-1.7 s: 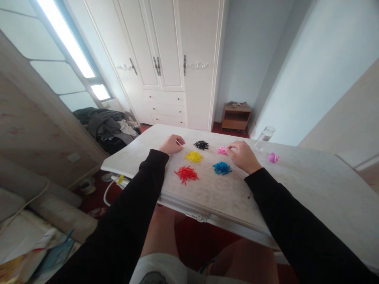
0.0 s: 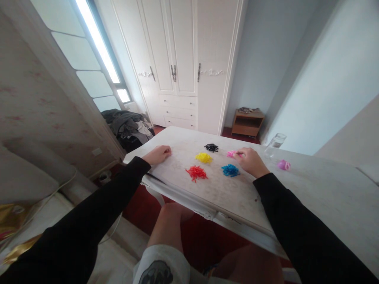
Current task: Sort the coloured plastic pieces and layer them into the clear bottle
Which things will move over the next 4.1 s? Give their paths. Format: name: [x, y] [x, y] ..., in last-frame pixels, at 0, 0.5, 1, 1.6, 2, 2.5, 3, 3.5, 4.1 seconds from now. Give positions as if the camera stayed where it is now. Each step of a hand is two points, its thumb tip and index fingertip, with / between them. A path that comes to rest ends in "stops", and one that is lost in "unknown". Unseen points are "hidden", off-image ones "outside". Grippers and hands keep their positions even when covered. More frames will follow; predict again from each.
single blue plastic piece: hidden hidden hidden hidden hidden [221, 152] [222, 152] [232, 154] [231, 157]
single yellow plastic piece: hidden hidden hidden hidden hidden [219, 152] [218, 153] [211, 152] [207, 153]
single pink plastic piece: hidden hidden [223, 155] [233, 150] hidden hidden hidden hidden hidden
left hand: [171, 155]/[169, 156] [209, 151]/[205, 150] [224, 157]/[221, 156] [220, 155]/[216, 154] [220, 154]/[217, 152] [221, 156]/[219, 154] [221, 157]/[219, 155] [211, 155]/[210, 153] [208, 156]/[209, 153]
right hand: [234, 154]/[233, 158] [232, 155]/[231, 157] [224, 156]/[223, 159] [234, 151]/[234, 154] [242, 151]/[243, 155] [223, 155]/[222, 155] [225, 154]/[224, 155] [234, 154]/[234, 155] [234, 156]/[234, 157]

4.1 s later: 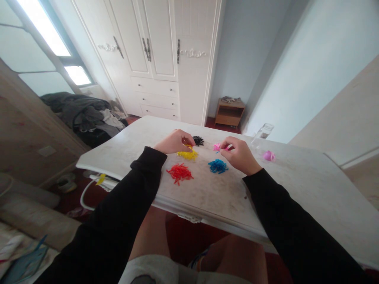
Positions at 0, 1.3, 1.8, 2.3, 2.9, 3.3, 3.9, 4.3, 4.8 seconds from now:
clear bottle: [262, 135] [262, 135] [262, 135] [262, 135] [262, 135] [262, 135] [267, 133] [216, 137] [208, 130]
left hand: [193, 151]/[194, 148] [192, 147]/[194, 147] [191, 144]/[198, 144] [189, 148]/[192, 148] [185, 155]/[185, 155] [180, 162]/[185, 164] [204, 127]/[207, 126] [214, 143]/[218, 133] [206, 136]/[206, 127]
right hand: [222, 150]/[222, 151] [222, 157]/[221, 158] [219, 154]/[222, 157] [218, 155]/[221, 157] [219, 154]/[222, 157] [234, 140]/[234, 142] [257, 130]/[266, 123] [216, 143]/[229, 131] [217, 168]/[215, 164]

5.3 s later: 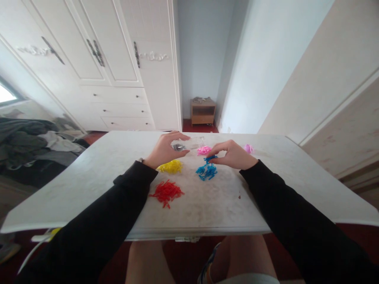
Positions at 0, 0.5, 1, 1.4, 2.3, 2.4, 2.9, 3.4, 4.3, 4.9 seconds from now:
bunch of blue plastic pieces: [210, 159] [212, 146] [208, 146] [206, 147] [200, 141] [200, 140] [189, 153] [187, 156] [178, 149] [179, 152]
bunch of blue plastic pieces: hidden hidden hidden hidden hidden hidden hidden [207, 169] [211, 147] [205, 148]
left hand: [188, 150]/[189, 141] [190, 154]/[192, 145] [191, 155]/[193, 146] [192, 155]/[193, 146] [193, 152]/[192, 144] [193, 152]/[192, 144] [192, 148]/[186, 135] [192, 152]/[187, 139] [189, 153]/[193, 142] [191, 158]/[196, 147]
right hand: [208, 161]/[205, 159] [210, 148]/[209, 146] [207, 148]/[207, 149] [205, 147]/[209, 149] [215, 142]/[208, 141] [213, 144]/[206, 142] [212, 149]/[211, 152] [207, 182]/[198, 171] [210, 149]/[208, 148] [205, 149]/[206, 155]

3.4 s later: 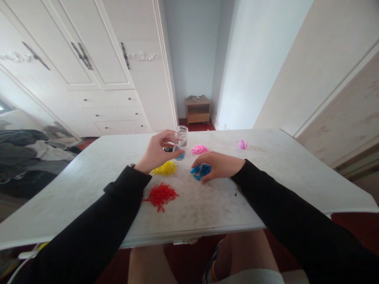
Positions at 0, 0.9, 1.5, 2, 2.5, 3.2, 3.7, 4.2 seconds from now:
clear bottle: [181, 142] [181, 147] [182, 151] [185, 150] [181, 141] [182, 143] stops
bunch of blue plastic pieces: [180, 156] [171, 150] [172, 153] [173, 154] hidden hidden hidden hidden
bunch of blue plastic pieces: [202, 169] [203, 146] [197, 148] [195, 151] hidden hidden hidden hidden
left hand: [185, 152]/[179, 140] [182, 153]/[185, 142] [185, 158]/[189, 147] [186, 159]/[189, 148] [185, 151]/[181, 139] [187, 153]/[181, 141] [186, 153]/[180, 143] [186, 154]/[181, 145]
right hand: [202, 182]/[192, 171] [202, 148]/[200, 147] [197, 148]/[199, 155] [197, 146]/[204, 146] [213, 145]/[211, 148] [216, 161]/[215, 163] [208, 167]/[204, 166] [208, 175]/[205, 173]

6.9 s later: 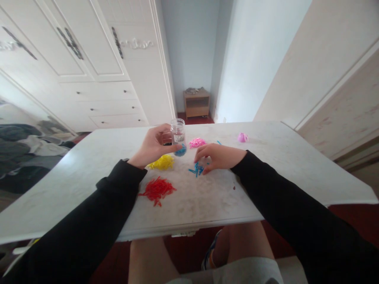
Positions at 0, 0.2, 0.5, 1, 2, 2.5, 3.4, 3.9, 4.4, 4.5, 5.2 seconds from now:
bunch of blue plastic pieces: [197, 169] [196, 169] [198, 161] [202, 130] hidden hidden hidden hidden hidden hidden hidden
few blue plastic pieces: hidden hidden hidden hidden hidden [225, 152] [220, 151] [217, 150] [208, 164] [200, 163] [189, 160]
right hand: [204, 174]/[196, 167] [200, 170]/[200, 170] [202, 160]/[203, 163] [204, 135]/[206, 136] [207, 125]/[204, 126] [219, 145]/[219, 143] [227, 150]/[224, 149] [220, 151]/[220, 153] [211, 164]/[211, 165] [203, 163]/[203, 166] [194, 158]/[193, 161]

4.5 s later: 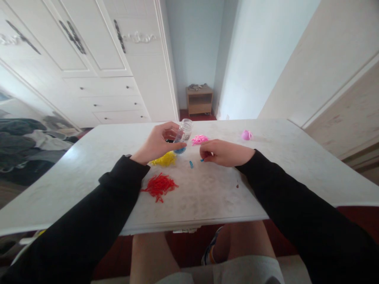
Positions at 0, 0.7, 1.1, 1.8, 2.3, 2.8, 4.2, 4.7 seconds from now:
few blue plastic pieces: [203, 160] [192, 157] [199, 132] hidden hidden hidden hidden hidden
bunch of pink plastic pieces: hidden hidden hidden hidden [201, 139] [203, 129] [191, 137] [184, 141]
left hand: [188, 147]/[180, 135] [186, 145]/[180, 135] [185, 146]/[183, 135] [186, 144]/[183, 134] [186, 145]/[182, 135] [184, 144]/[181, 135] [189, 148]/[185, 138] [187, 139]/[182, 129]
right hand: [206, 160]/[206, 163] [196, 155]/[195, 158] [201, 134]/[204, 137] [205, 134]/[205, 132] [204, 139]/[200, 139] [203, 131]/[205, 128] [196, 129]/[201, 129] [206, 132]/[203, 129]

